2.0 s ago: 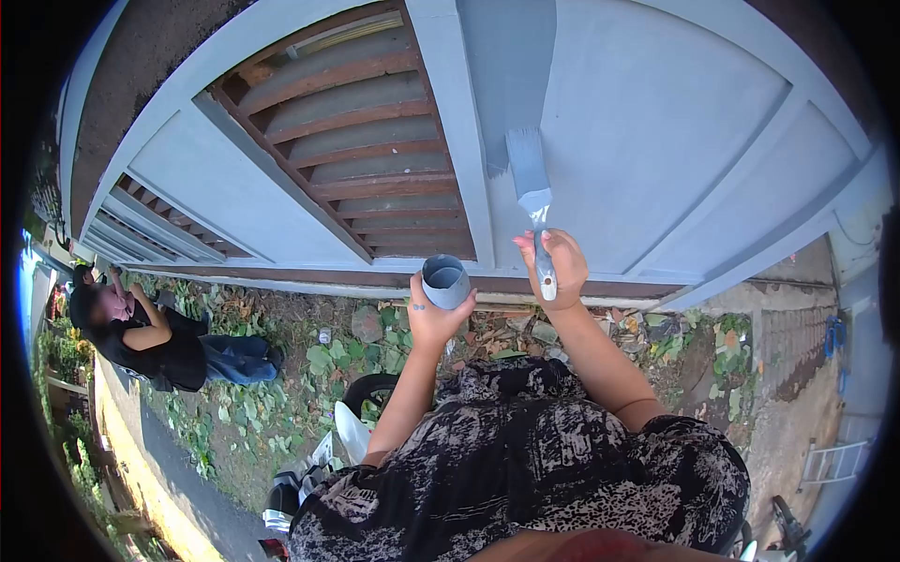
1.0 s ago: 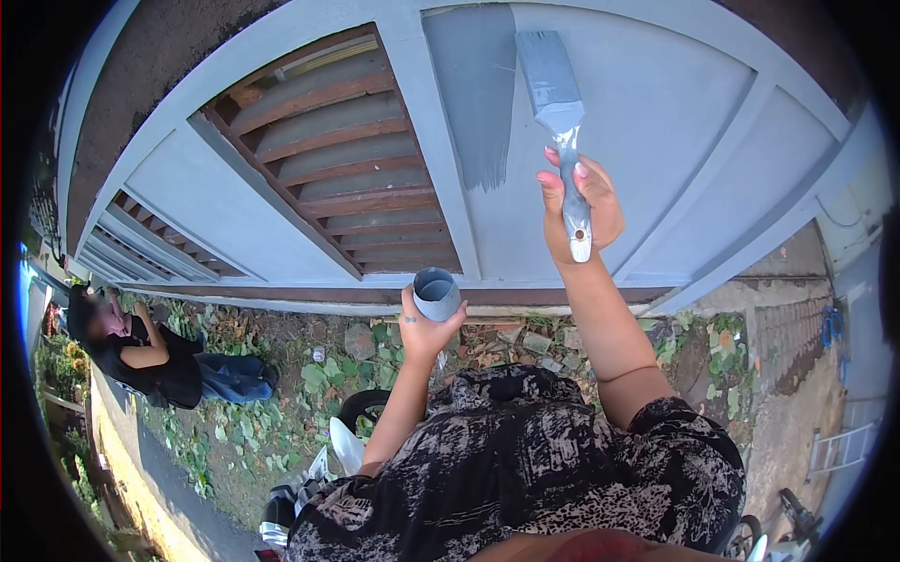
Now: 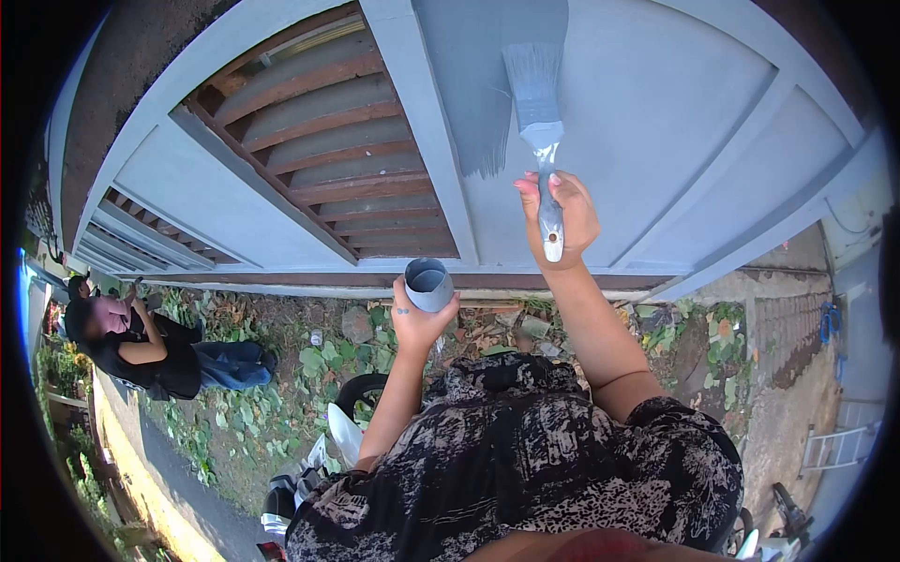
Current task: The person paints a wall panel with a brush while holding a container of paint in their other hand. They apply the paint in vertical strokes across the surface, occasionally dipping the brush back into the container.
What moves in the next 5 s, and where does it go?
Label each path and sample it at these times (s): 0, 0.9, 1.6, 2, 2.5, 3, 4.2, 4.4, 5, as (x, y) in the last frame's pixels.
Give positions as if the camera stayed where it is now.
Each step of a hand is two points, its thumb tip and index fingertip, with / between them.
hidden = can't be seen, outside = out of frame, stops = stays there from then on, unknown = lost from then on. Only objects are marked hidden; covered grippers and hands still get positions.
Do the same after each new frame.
paintbrush with white handle: (543, 146) (523, 223) (495, 217) (498, 218) (496, 218) (495, 220) (479, 171) (473, 145) (467, 174)
small grey paint cup: (429, 284) (429, 285) (426, 286) (411, 288) (395, 305) (420, 357) (373, 325) stops
left hand: (455, 294)/(413, 274) (456, 296)/(415, 274) (453, 296)/(411, 274) (439, 295)/(398, 277) (426, 304)/(383, 294) (452, 351)/(405, 342) (405, 331)/(362, 308) stops
right hand: (513, 183)/(549, 180) (506, 252)/(527, 252) (481, 255)/(504, 239) (489, 250)/(505, 238) (486, 252)/(504, 238) (485, 256)/(506, 243) (473, 209)/(487, 207) (469, 183)/(483, 181) (473, 209)/(487, 209)

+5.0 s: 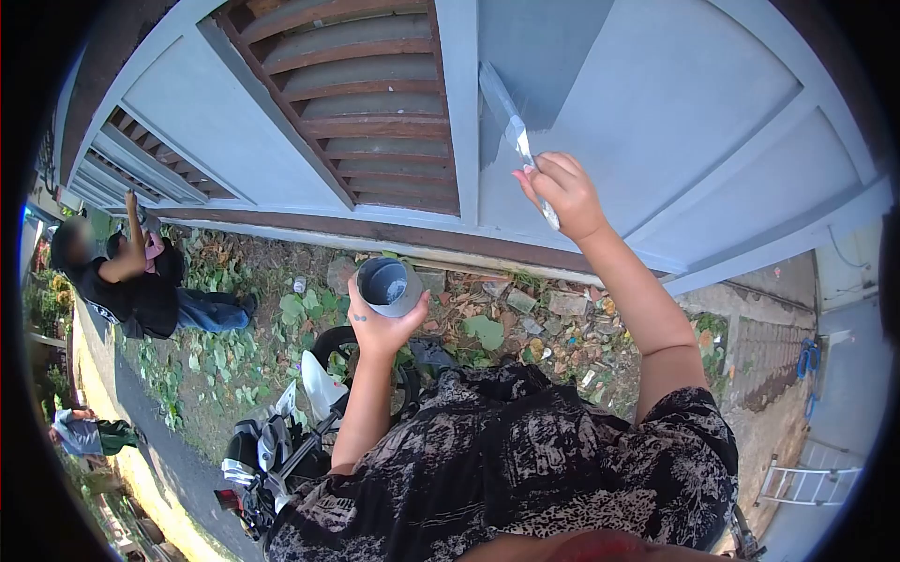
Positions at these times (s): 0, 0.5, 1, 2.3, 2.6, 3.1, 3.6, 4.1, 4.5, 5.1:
paintbrush with white handle: (519, 138) (507, 183) (558, 72) outside outside outside outside outside outside (658, 16)
small grey paint cup: (388, 287) (388, 292) (387, 301) (379, 320) (378, 322) (378, 328) (374, 332) (370, 338) stops
left hand: (423, 294)/(379, 266) (424, 298)/(374, 276) (427, 307)/(377, 283) (419, 324)/(368, 300) (417, 328)/(366, 304) (416, 332)/(364, 309) (415, 336)/(363, 312) unknown
right hand: (519, 176)/(536, 179) (520, 223)/(521, 218) (554, 120)/(580, 124) (601, 13)/(626, 15) outside/(625, 1) (597, 12)/(633, 8) outside outside outside (644, 36)/(671, 50)

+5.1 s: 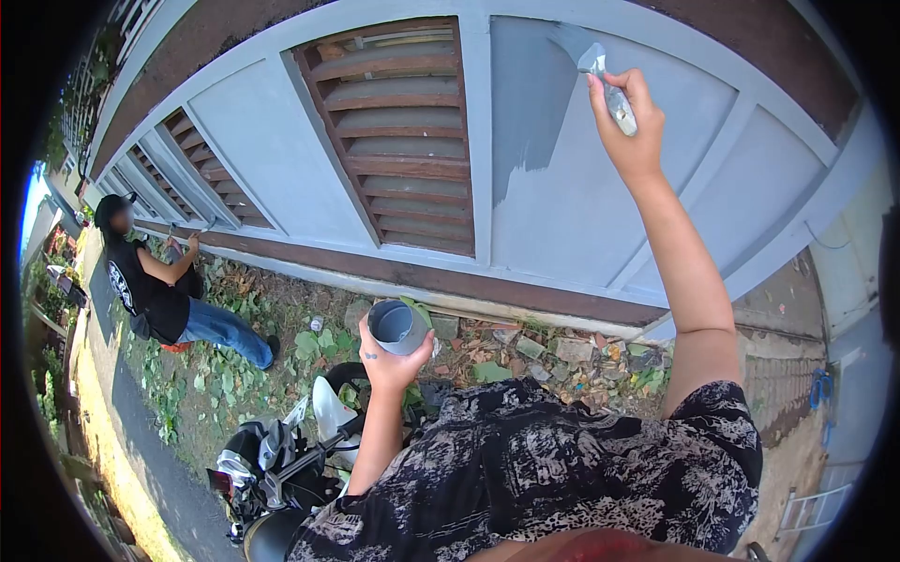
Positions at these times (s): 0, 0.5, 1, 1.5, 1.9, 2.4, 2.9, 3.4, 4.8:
paintbrush with white handle: (598, 66) (575, 81) (537, 47) (531, 41) (524, 45) (529, 38) (530, 43) (519, 107) (501, 231)
left hand: (429, 332)/(385, 309) (436, 330)/(395, 304) (431, 330)/(387, 308) (427, 331)/(382, 308) (428, 333)/(384, 309) (426, 332)/(381, 312) (426, 330)/(382, 311) (430, 330)/(385, 308) (442, 330)/(406, 306)
right hand: (590, 82)/(609, 87) (574, 104)/(596, 107) (536, 66)/(553, 62) (528, 56)/(547, 50) (525, 60)/(542, 53) (522, 55)/(541, 49) (526, 60)/(546, 57) (520, 130)/(534, 124) (514, 255)/(510, 248)

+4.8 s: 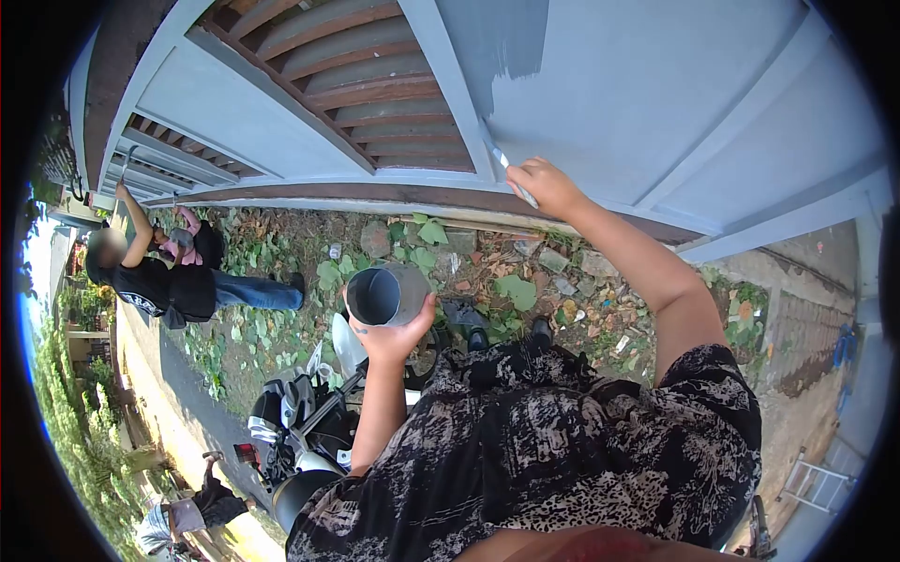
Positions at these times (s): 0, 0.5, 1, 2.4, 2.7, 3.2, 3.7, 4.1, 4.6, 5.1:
paintbrush with white handle: (502, 159) (504, 171) (507, 136) (525, 159) (542, 128) (545, 100) (524, 131) (520, 154) (535, 140) (552, 136)
small grey paint cup: (385, 295) (385, 291) (389, 288) (411, 281) (424, 273) (437, 264) (412, 267) (413, 263) (426, 258) (437, 261)
left hand: (430, 299)/(386, 276) (430, 293)/(386, 271) (433, 292)/(388, 269) (451, 285)/(398, 259) (462, 280)/(408, 250) (473, 277)/(422, 238) (448, 280)/(404, 238) (449, 278)/(404, 234) (462, 274)/(416, 231) (475, 276)/(429, 230)
right hand: (520, 186)/(514, 180) (515, 195)/(514, 187) (512, 154)/(518, 143) (526, 173)/(534, 167) (548, 157)/(555, 155) (528, 149)/(536, 119) (508, 169)/(514, 143) (508, 185)/(512, 165) (517, 178)/(525, 153) (534, 170)/(544, 146)

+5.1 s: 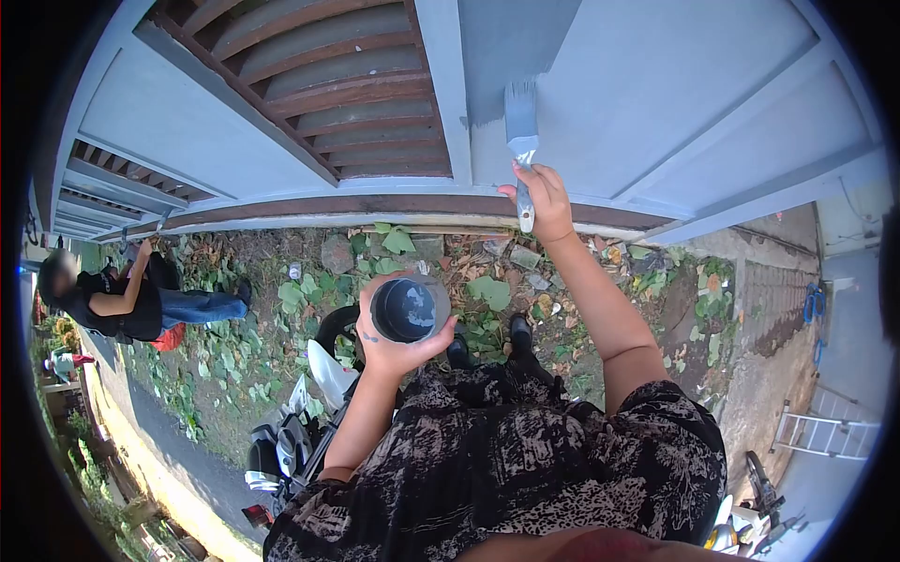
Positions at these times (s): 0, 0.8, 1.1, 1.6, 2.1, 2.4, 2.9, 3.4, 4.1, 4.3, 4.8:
paintbrush with white handle: (523, 152) (547, 145) (538, 148) (525, 171) (557, 218) (643, 224) (565, 284) (585, 282) (602, 235) (590, 251) (564, 268)
small grey paint cup: (409, 309) (422, 313) (423, 316) (426, 317) (416, 299) (444, 268) (472, 274) (469, 291) (451, 298) (454, 297) (449, 308)
left hand: (453, 320)/(397, 276) (466, 324)/(409, 279) (467, 328)/(410, 284) (468, 329)/(413, 284) (456, 312)/(395, 273) (477, 287)/(425, 250) (499, 301)/(450, 254) (496, 317)/(448, 272) (486, 323)/(434, 282) (486, 319)/(439, 282) (480, 325)/(436, 291)
right hand: (503, 189)/(516, 165) (517, 187)/(538, 164) (513, 182)/(531, 165) (504, 205)/(519, 184) (547, 226)/(557, 224) (684, 223)/(685, 213) (607, 279)/(605, 248) (629, 274)/(619, 239) (644, 225)/(629, 224) (618, 246)/(604, 244) (564, 288)/(561, 277)

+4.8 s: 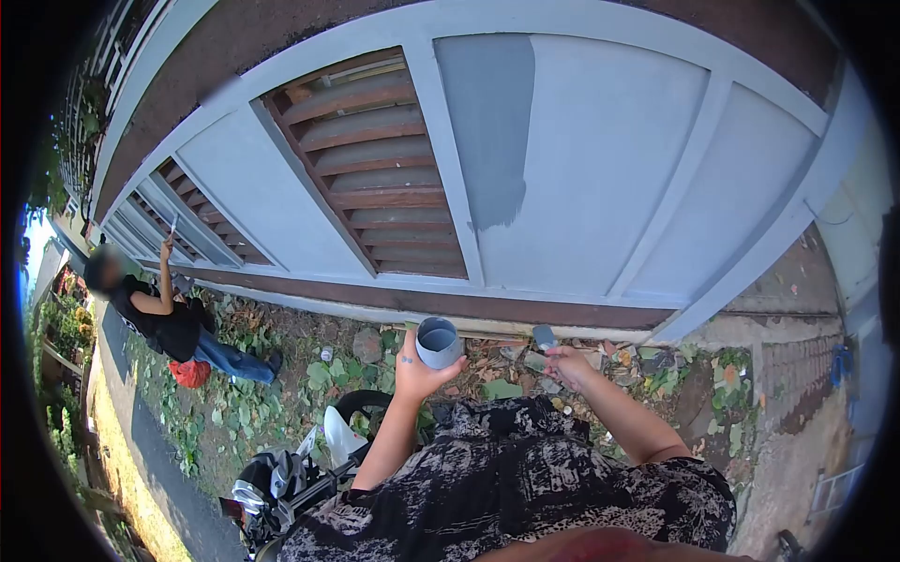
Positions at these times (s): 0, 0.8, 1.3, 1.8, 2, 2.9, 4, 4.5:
paintbrush with white handle: (547, 344) (559, 109) (552, 107) (548, 120) (555, 116) (555, 106) (549, 140) (542, 178)
right hand: (546, 360)/(545, 353) (559, 154)/(567, 131) (548, 148)/(558, 125) (546, 153)/(553, 139) (550, 152)/(558, 137) (557, 141)/(563, 127) (545, 172)/(552, 160) (539, 207)/(547, 196)

